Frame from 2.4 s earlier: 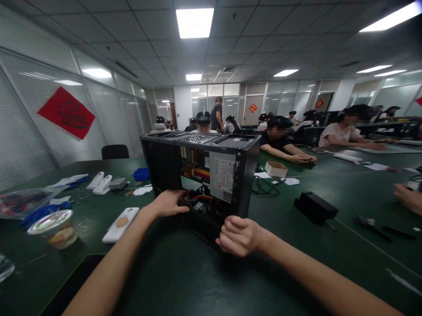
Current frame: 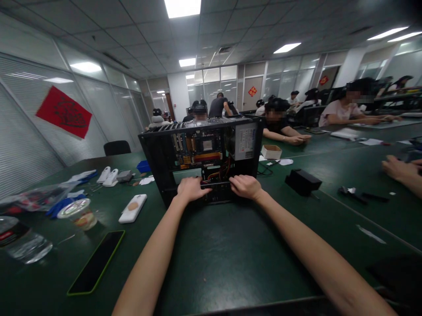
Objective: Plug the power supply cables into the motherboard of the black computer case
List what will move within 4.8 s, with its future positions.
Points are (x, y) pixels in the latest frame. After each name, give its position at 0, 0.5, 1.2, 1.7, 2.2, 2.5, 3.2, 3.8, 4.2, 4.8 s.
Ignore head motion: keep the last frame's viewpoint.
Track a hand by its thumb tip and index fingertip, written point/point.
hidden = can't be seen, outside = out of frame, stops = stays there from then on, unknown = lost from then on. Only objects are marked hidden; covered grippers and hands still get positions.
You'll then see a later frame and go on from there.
multicolored power cable bundle with connector: (214, 176) (216, 173) (213, 165) (208, 150) (209, 158) (209, 159) (208, 161) (212, 160) (214, 170) (217, 171)
left hand: (212, 190)/(200, 185) (208, 188)/(202, 186) (213, 174)/(214, 169) (208, 166)/(209, 167) (210, 169)/(210, 154) (208, 169)/(210, 154) (206, 171)/(210, 157) (207, 164)/(210, 161) (205, 170)/(208, 167) (205, 170)/(207, 168)
right hand: (231, 183)/(230, 181) (228, 183)/(230, 181) (221, 167)/(218, 162) (212, 152)/(213, 148) (211, 154)/(205, 154) (211, 156)/(205, 153) (207, 164)/(204, 153) (212, 156)/(208, 151) (214, 168)/(208, 165) (221, 170)/(218, 168)

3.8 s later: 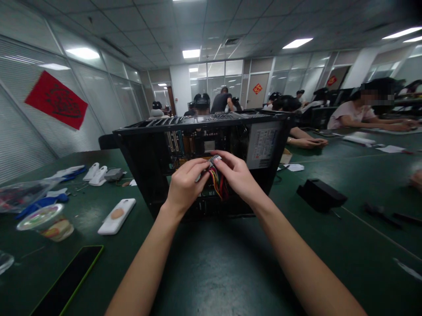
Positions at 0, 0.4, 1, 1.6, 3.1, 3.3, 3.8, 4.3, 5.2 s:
left hand: (207, 171)/(211, 167) (204, 176)/(207, 171) (204, 174)/(206, 171) (204, 175)/(206, 172) (204, 175)/(207, 172) (205, 173)/(207, 172) (205, 172)/(206, 173) stops
right hand: (214, 161)/(209, 153) (215, 173)/(208, 169) (223, 175)/(220, 172) (222, 178)/(220, 176) (215, 174)/(214, 172) (216, 173)/(214, 171) (215, 173)/(214, 170) (217, 171)/(215, 172) (218, 170)/(216, 172)

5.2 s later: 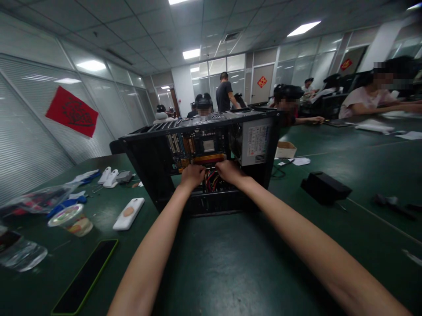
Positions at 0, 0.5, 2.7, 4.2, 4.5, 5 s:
black computer case: (204, 164) (204, 168) (172, 190) (206, 179) (198, 174) (200, 175)
multicolored power cable bundle with connector: (212, 179) (182, 179) stops
left hand: (204, 170)/(204, 170) (195, 192)/(199, 196) unknown
right hand: (218, 169)/(217, 170) (240, 192)/(247, 193) (124, 259)/(141, 243) (195, 251)/(205, 238) (237, 222)/(228, 210) (239, 200)/(237, 194)

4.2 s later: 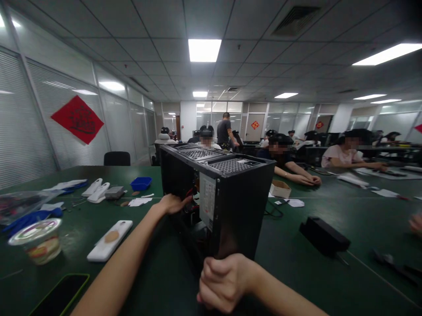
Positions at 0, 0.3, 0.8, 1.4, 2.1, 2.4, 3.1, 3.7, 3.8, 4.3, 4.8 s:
black computer case: (212, 209) (205, 201) (206, 202) (206, 200) (209, 201) stops
multicolored power cable bundle with connector: (189, 202) (189, 202) (189, 202) (189, 202) (208, 214) (206, 219) (233, 201) (218, 214) stops
left hand: (190, 202)/(184, 206) (191, 226)/(179, 221) (203, 240)/(185, 237) (209, 241)/(191, 240) (201, 229)/(190, 238) (192, 219)/(189, 235) (228, 210)/(221, 183) (206, 205)/(214, 193) (206, 205)/(213, 193) (210, 217)/(215, 193) (210, 217)/(215, 195)
right hand: (196, 301)/(208, 284) (245, 266)/(234, 249) (244, 237)/(241, 230) (247, 227)/(251, 233) (199, 218)/(197, 215) (189, 219)/(187, 222) (230, 186)/(223, 188) (209, 205)/(212, 214) (209, 203)/(211, 213) (209, 204)/(208, 212) (208, 206)/(207, 216)

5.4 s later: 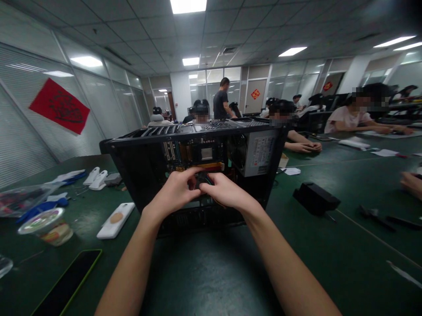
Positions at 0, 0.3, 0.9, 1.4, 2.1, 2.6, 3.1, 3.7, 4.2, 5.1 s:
multicolored power cable bundle with connector: (207, 183) (213, 185) (209, 189) stops
left hand: (200, 190)/(207, 171) (202, 180)/(205, 163) (201, 180)/(206, 175) (203, 184)/(208, 183) (201, 183)/(203, 180) (201, 182)/(202, 180) (201, 181)/(203, 182) stops
right hand: (202, 188)/(197, 189) (203, 175)/(200, 177) (214, 179)/(205, 175) (221, 183)/(216, 181) (220, 184)/(217, 183) (219, 185)/(216, 183) (218, 186)/(216, 185) (213, 180)/(207, 180) (213, 179)/(211, 178) (216, 179)/(213, 180)

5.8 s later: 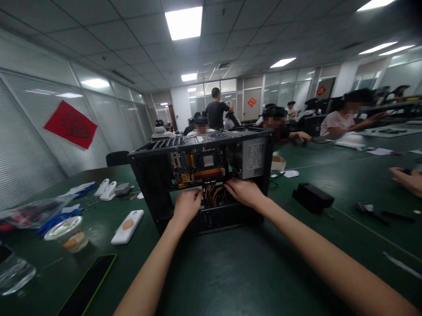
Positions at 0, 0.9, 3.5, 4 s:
black computer case: (205, 182) (207, 185) (185, 200) (186, 195)
left hand: (202, 192)/(202, 199) (189, 181)/(190, 190) unknown
right hand: (227, 186)/(230, 188) (235, 224)/(227, 212) (146, 249)/(154, 248) (156, 248)/(162, 250)

